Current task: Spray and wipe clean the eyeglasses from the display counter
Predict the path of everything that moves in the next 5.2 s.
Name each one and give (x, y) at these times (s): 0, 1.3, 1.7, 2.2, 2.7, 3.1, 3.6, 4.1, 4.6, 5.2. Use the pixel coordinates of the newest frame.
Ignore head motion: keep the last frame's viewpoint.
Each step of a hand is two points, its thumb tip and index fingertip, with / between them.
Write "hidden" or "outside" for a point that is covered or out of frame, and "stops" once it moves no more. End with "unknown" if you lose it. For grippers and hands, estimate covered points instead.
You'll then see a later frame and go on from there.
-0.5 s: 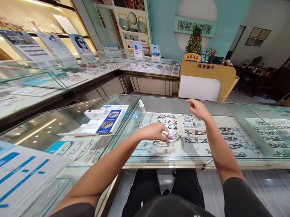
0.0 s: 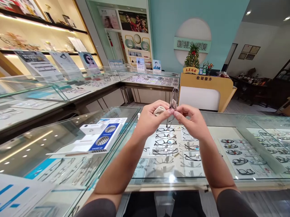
thin metal-framed eyeglasses: (173, 107) (175, 104) (170, 103) (162, 98) (170, 104) (171, 104) (175, 103) (176, 104) (177, 104) (179, 103)
beige cleaning cloth: hidden (165, 106) (162, 99) (158, 94) (161, 101) (160, 98) (160, 113) (153, 123) stops
small white spray bottle: (139, 116) (139, 116) (139, 116) (139, 116) (139, 116) (139, 116) (139, 116) (140, 117) (141, 118) (146, 100)
left hand: (175, 110)/(168, 113) (178, 118)/(173, 113) (175, 112)/(169, 108) (170, 107)/(165, 102) (175, 114)/(171, 109) (170, 103)/(172, 107) (158, 115)/(161, 113) (150, 110)/(149, 105) (142, 119)/(140, 117) (144, 96)/(141, 99)
right hand: (171, 112)/(175, 117) (179, 105)/(190, 92) (187, 107)/(188, 91) (181, 110)/(180, 100) (165, 118)/(166, 108) (167, 116)/(167, 106) (170, 115)/(169, 108) (172, 113)/(171, 109) (173, 113)/(171, 109) (176, 110)/(174, 107)

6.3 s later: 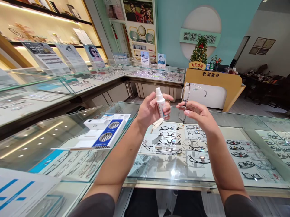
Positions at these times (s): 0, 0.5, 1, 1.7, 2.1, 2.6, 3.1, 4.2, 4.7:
thin metal-framed eyeglasses: (185, 103) (176, 108) (168, 111) (179, 103) (171, 111) (178, 106) stops
small white spray bottle: hidden hidden hidden (162, 110) hidden (144, 105) (143, 114) stops
left hand: (158, 87)/(168, 101) (157, 91)/(163, 108) (161, 97)/(159, 113) (170, 104)/(163, 117) (160, 96)/(158, 113) (146, 106)/(146, 104) (145, 118)/(143, 115) (156, 119)/(162, 118) (160, 125)/(163, 122)
right hand: (182, 112)/(179, 108) (174, 117)/(169, 114) (167, 122)/(162, 119) (178, 108)/(173, 104) (171, 119)/(167, 116) (177, 113)/(173, 110) stops

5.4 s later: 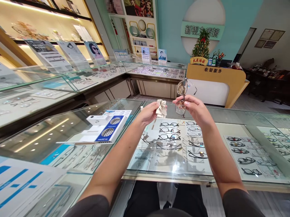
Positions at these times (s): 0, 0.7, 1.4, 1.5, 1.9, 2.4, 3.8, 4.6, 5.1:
thin metal-framed eyeglasses: (183, 98) (192, 95) (184, 96) (184, 96) (184, 95) (183, 96) (183, 98) (177, 103) (176, 105)
beige cleaning cloth: (161, 108) (176, 109) (174, 109) (175, 110) (177, 109) (176, 112) (177, 112) (165, 102) (167, 103)
left hand: (163, 102)/(163, 104) (179, 101)/(184, 106) (177, 97)/(183, 101) (178, 100)/(181, 106) (185, 111)/(182, 108) (188, 109)/(184, 102) (182, 101)/(181, 104) (165, 90)/(170, 103) (174, 98)/(175, 99)
right hand: (182, 102)/(178, 101) (191, 95)/(186, 96) (182, 100)/(177, 99) (182, 100)/(176, 99) (184, 100)/(178, 99) (184, 102)/(176, 99) (183, 98)/(177, 100) (181, 103)/(177, 108) (177, 106)/(175, 111)

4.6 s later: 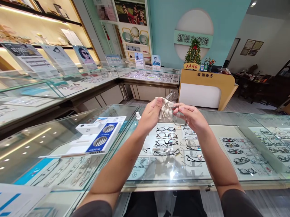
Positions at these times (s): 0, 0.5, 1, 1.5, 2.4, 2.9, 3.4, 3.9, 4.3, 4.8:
thin metal-framed eyeglasses: (174, 108) (173, 111) (169, 112) (171, 111) (183, 113) (178, 105) (175, 101) (174, 98) stops
beige cleaning cloth: (165, 110) (165, 110) (163, 110) (163, 108) (156, 109) (153, 109) (145, 107) (144, 109) (147, 110) (148, 111)
left hand: (163, 96)/(167, 108) (171, 104)/(171, 105) (167, 99)/(167, 109) (176, 106)/(170, 103) (176, 113)/(167, 97) (175, 115)/(160, 97) (168, 109)/(153, 97) (166, 107)/(154, 94) (169, 108)/(157, 93) (169, 107)/(157, 92)
right hand: (178, 108)/(174, 113) (174, 111)/(173, 116) (168, 116)/(165, 122) (170, 113)/(169, 120) (184, 110)/(185, 120) (190, 108)/(183, 104) (184, 108)/(189, 97) (185, 107)/(189, 95) (186, 106)/(191, 93) (185, 106)/(189, 95)

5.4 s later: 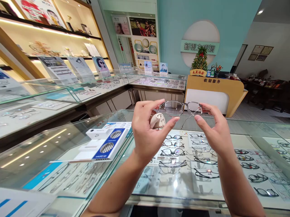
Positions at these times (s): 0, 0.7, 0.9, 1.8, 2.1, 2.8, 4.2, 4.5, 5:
thin metal-framed eyeglasses: (184, 107) (185, 105) (185, 105) (185, 105) (183, 102) (175, 102) (186, 110) (185, 110) (183, 110)
beige cleaning cloth: (157, 121) (155, 117) (156, 115) (159, 120) (157, 117) (154, 114) (161, 119) (160, 120) (157, 120)
left hand: (178, 116)/(165, 101) (173, 113)/(165, 99) (172, 112)/(166, 99) (179, 116)/(163, 100) (176, 113)/(160, 97) (171, 110)/(153, 93) (180, 117)/(164, 99) (181, 116)/(163, 101) (178, 115)/(160, 103)
right hand: (195, 115)/(197, 105) (196, 114)/(203, 104) (196, 114)/(205, 103) (194, 116)/(201, 98) (194, 116)/(201, 96) (190, 118)/(196, 97) (212, 107)/(206, 109) (210, 107)/(206, 110) (206, 108)/(203, 111)

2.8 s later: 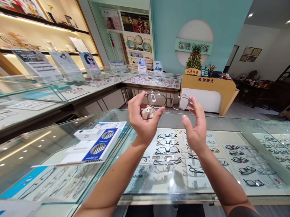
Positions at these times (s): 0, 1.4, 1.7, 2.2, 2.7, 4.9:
thin metal-framed eyeglasses: (169, 100) (180, 108) (178, 108) (177, 108) (175, 107) (166, 168)
beige cleaning cloth: (148, 113) (155, 117) (154, 118) (151, 118) (148, 118) hidden
left hand: (165, 108)/(146, 92) (174, 114)/(157, 98) (174, 114)/(157, 99) (172, 113)/(153, 101) (170, 113)/(151, 98) unknown
right hand: (184, 115)/(189, 95) (204, 105)/(198, 106) (202, 105)/(199, 108) (199, 106)/(196, 109) (197, 107)/(193, 109) (166, 170)/(168, 173)

